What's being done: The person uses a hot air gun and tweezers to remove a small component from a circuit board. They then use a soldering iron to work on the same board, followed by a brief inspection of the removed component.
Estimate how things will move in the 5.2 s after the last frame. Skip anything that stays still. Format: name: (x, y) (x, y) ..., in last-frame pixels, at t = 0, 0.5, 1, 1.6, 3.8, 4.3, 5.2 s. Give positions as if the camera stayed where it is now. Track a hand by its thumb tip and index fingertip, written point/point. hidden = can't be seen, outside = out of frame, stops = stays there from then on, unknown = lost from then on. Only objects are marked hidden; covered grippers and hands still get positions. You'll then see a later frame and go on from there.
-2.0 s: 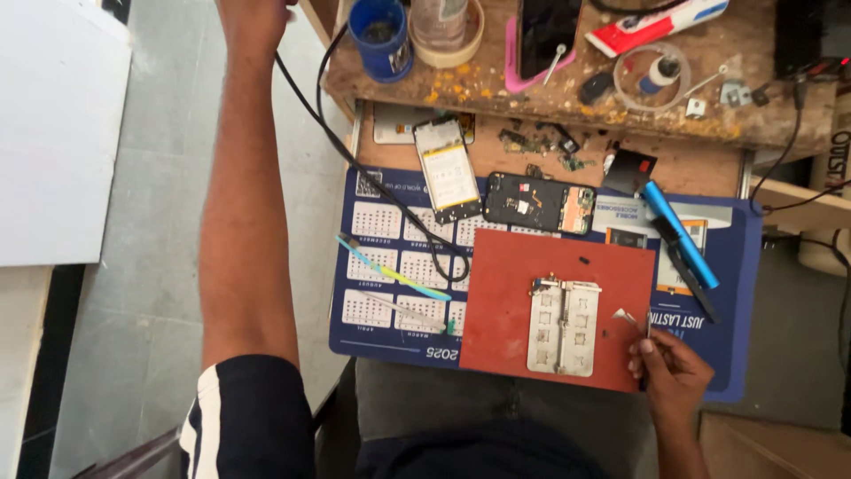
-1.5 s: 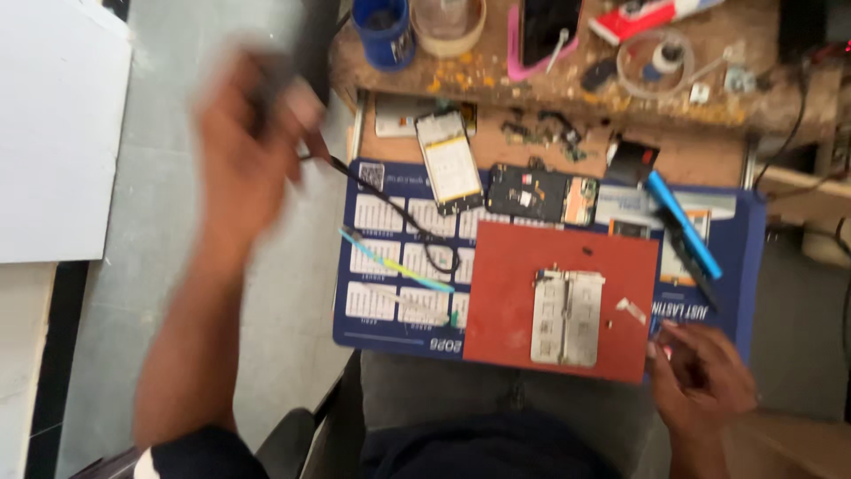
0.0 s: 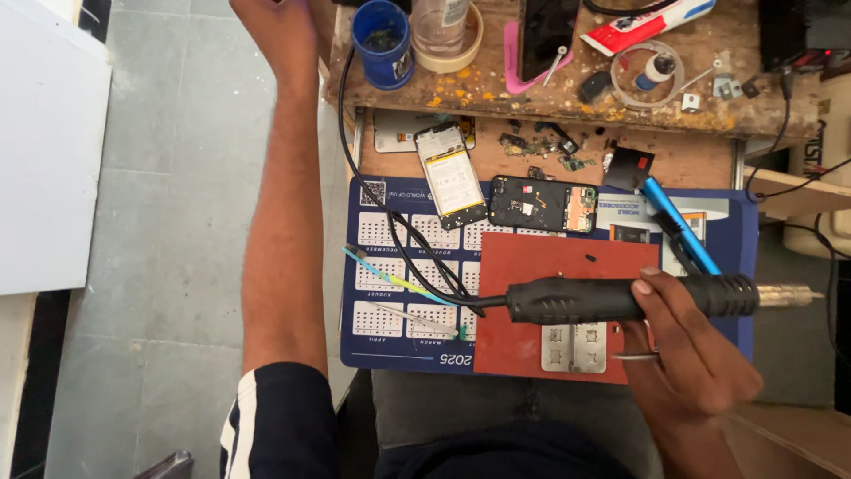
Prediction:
black hot air gun: (645, 298) (647, 306) (629, 309) (577, 231) (482, 272) stops
metal tweezers: (636, 357) (644, 367) (669, 356) (669, 281) hidden (617, 308) (580, 325)
right hand: (621, 294)/(642, 279) (626, 303)/(650, 287) (621, 313)/(654, 284) (573, 282)/(585, 237) (587, 100)/(591, 72) (614, 316)/(608, 293) (586, 336)/(587, 324)

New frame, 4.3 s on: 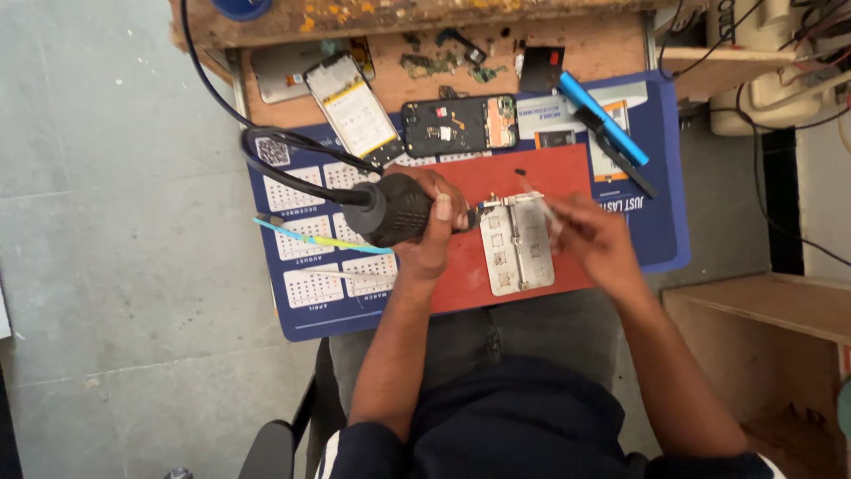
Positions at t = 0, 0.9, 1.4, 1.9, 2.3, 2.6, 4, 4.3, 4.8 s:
metal tweezers: (556, 217) (526, 244) (522, 243) (519, 246) (524, 246) stops
right hand: (554, 226)/(545, 205) (533, 253)/(532, 241) (525, 249)/(526, 235) (520, 252)/(523, 239) (525, 251)/(528, 239) stops

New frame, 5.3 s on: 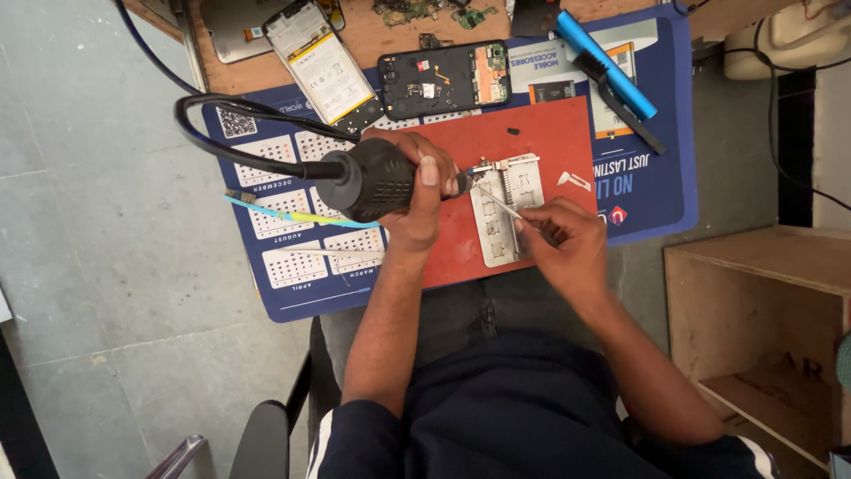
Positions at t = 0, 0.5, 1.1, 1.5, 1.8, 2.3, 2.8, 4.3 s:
right hand: (519, 222)/(522, 211) (514, 224)/(517, 212) (517, 222)/(520, 210) (515, 220)/(520, 208) (525, 220)/(528, 207) (534, 224)/(528, 199) (533, 230)/(529, 204) (532, 227)/(527, 237)

